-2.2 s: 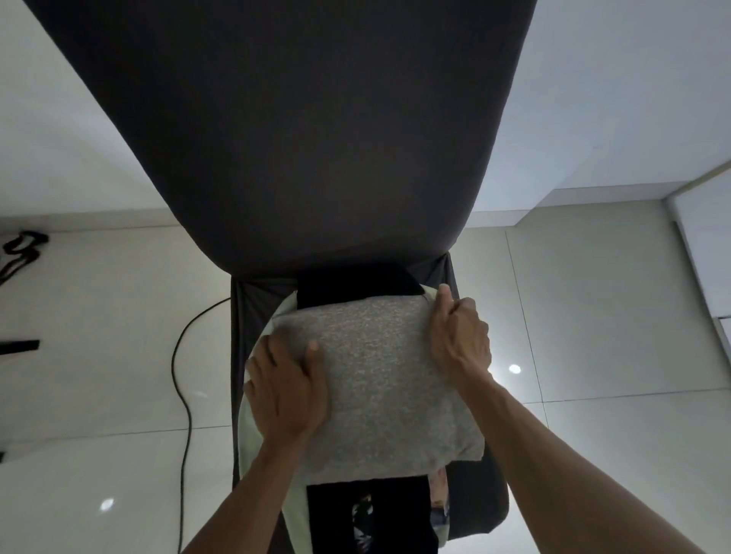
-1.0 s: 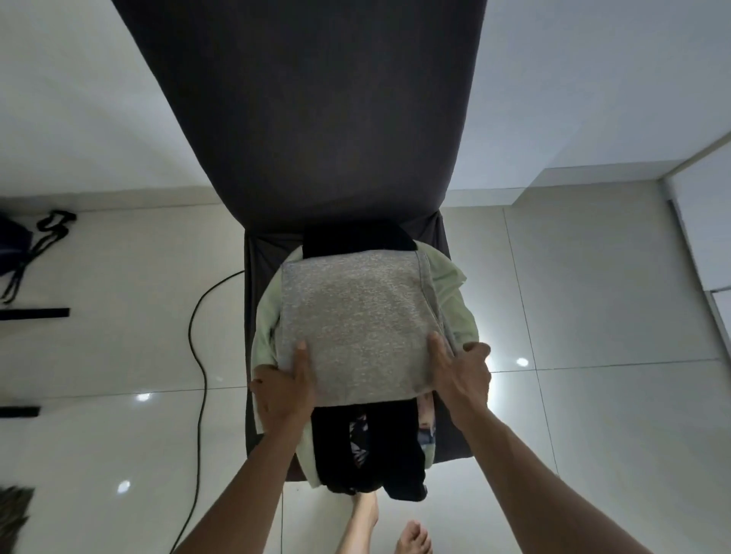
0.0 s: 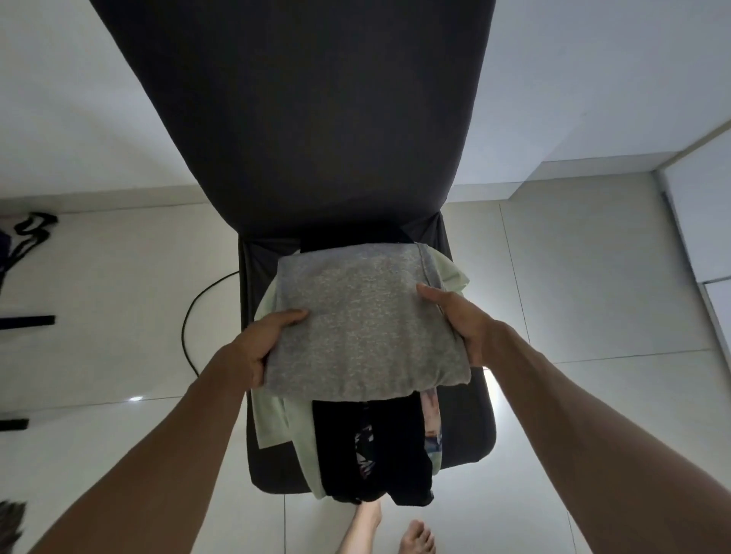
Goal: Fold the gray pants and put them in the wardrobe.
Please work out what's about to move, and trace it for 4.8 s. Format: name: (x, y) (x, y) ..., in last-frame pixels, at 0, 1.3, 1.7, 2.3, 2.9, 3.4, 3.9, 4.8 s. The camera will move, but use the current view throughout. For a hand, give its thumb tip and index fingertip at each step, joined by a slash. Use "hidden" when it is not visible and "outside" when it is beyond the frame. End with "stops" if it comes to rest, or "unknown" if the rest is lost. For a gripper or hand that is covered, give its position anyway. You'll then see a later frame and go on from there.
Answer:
gray pants: (363, 326) hidden hidden outside outside outside outside outside

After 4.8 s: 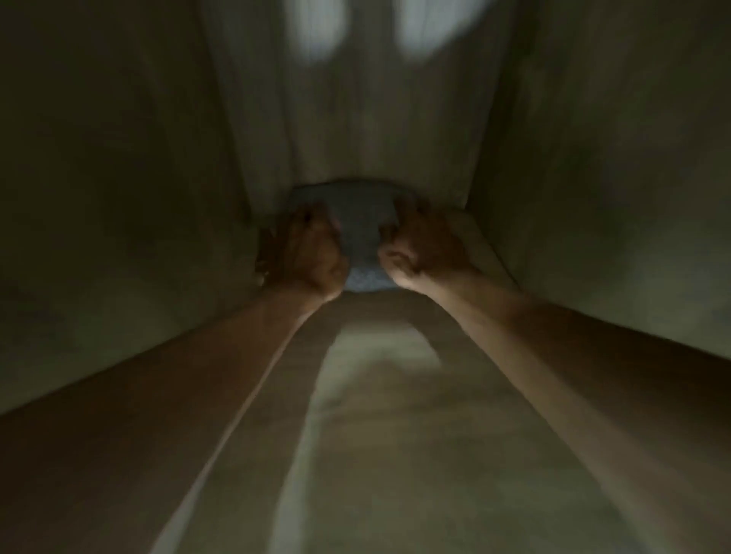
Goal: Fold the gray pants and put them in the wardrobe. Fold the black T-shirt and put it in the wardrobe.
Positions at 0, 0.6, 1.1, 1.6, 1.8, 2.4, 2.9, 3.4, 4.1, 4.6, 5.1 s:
gray pants: (360, 234) (387, 235) (387, 235) (387, 235) hidden hidden hidden hidden hidden hidden hidden

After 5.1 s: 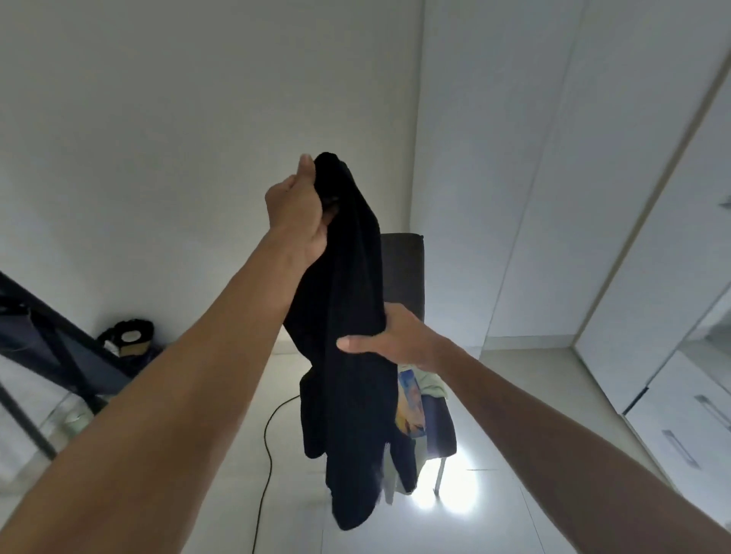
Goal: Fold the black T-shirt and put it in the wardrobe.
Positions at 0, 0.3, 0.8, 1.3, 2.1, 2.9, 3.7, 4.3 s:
black T-shirt with cat print: (346, 331) (382, 302) (462, 341) (401, 316) (432, 368) (412, 363) (428, 350) (408, 354)
left hand: (315, 159)/(335, 174) (361, 167)/(349, 178) (440, 273)/(444, 284) (375, 182)/(395, 203) (418, 272)/(384, 215) (417, 228)/(395, 229) (425, 270)/(421, 257) (386, 267)/(383, 267)
right hand: (338, 341)/(345, 325) (399, 285)/(396, 300) (438, 181)/(436, 179) (421, 293)/(453, 270) (388, 210)/(383, 223) (457, 243)/(477, 227) (410, 221)/(410, 220) (468, 202)/(458, 208)

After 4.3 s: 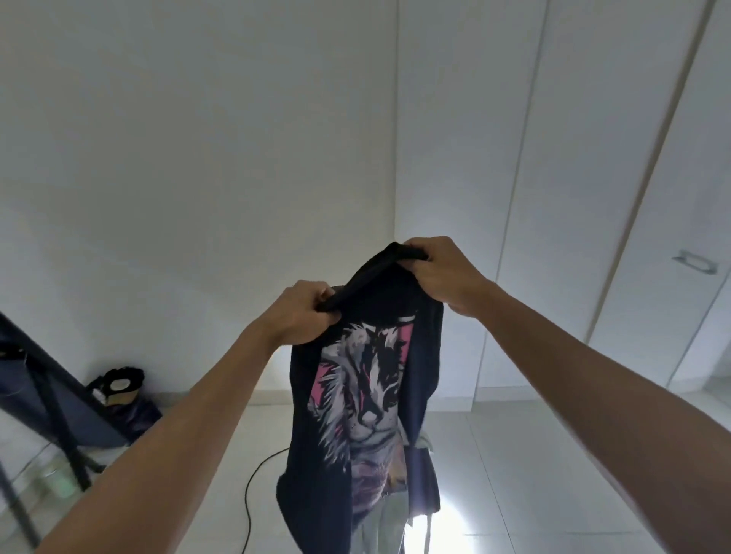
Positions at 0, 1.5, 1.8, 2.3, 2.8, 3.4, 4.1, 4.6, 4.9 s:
black T-shirt with cat print: (363, 394) (367, 390) (353, 403) (353, 401) (351, 399) (332, 469) outside outside (342, 545)
left hand: (338, 313)/(335, 313) (279, 288)/(282, 309) (278, 283)/(272, 306) (277, 279)/(265, 293) (252, 306)/(246, 310) (237, 374)/(230, 376) (211, 470)/(223, 469) (213, 477)/(221, 477) (235, 480)/(242, 481)
right hand: (401, 261)/(393, 265) (432, 241)/(434, 260) (426, 249)/(430, 269) (420, 271)/(457, 290) (422, 282)/(443, 294) (450, 368)/(458, 375) (496, 446)/(489, 459) (464, 456)/(454, 463) (445, 458)/(439, 461)

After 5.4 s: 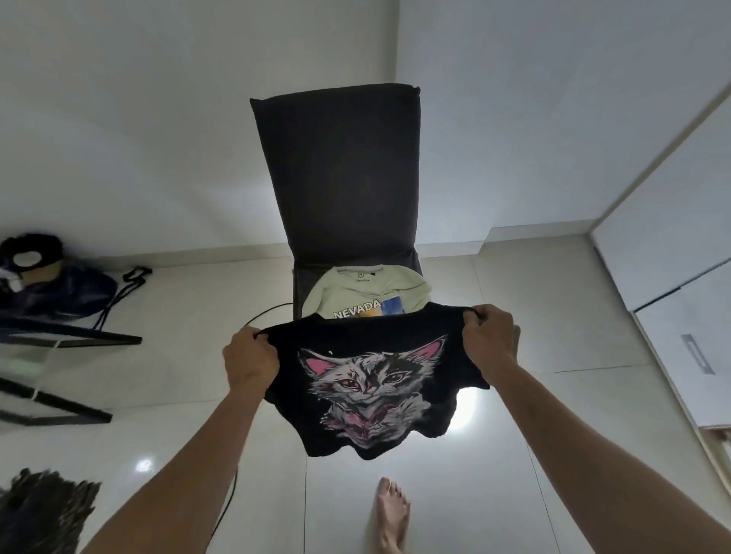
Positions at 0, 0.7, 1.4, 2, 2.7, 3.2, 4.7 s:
black T-shirt with cat print: (368, 383) (368, 341) (367, 336) (365, 336) (365, 336) (362, 336) (378, 342)
left hand: (256, 340)/(265, 343) (298, 280)/(295, 281) (354, 298)/(357, 287) (351, 305)/(357, 288) (286, 370)/(308, 363) (289, 377)/(293, 374) (345, 307)/(355, 315)
right hand: (474, 313)/(467, 313) (420, 261)/(416, 267) (385, 301)/(397, 288) (376, 330)/(395, 324) (273, 391)/(305, 388) (279, 405)/(283, 398) (354, 424)/(353, 415)

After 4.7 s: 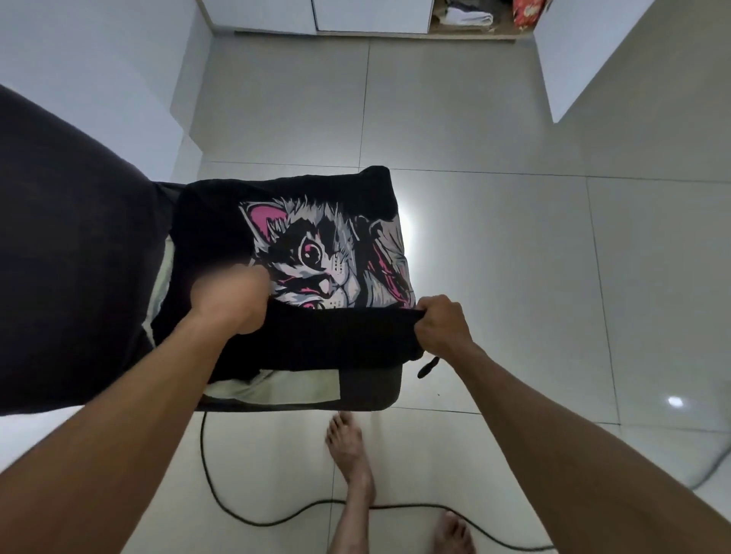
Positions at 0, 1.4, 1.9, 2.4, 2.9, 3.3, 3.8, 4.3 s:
black T-shirt with cat print: (308, 274) (300, 272) (298, 271) (298, 270) (295, 271) stops
left hand: (240, 303)/(259, 290) (191, 327)/(179, 325) (179, 377)/(180, 358) (183, 363)/(179, 357) (176, 326)/(168, 350) (200, 310)/(185, 293) (310, 279)/(301, 279) (309, 267)/(300, 266)
right hand: (426, 321)/(413, 320) (261, 279)/(275, 259) (281, 287)/(295, 263) (259, 258)/(265, 244) (247, 256)/(265, 232) (364, 313)/(368, 302) (385, 286)/(396, 284) (414, 278)/(414, 268)

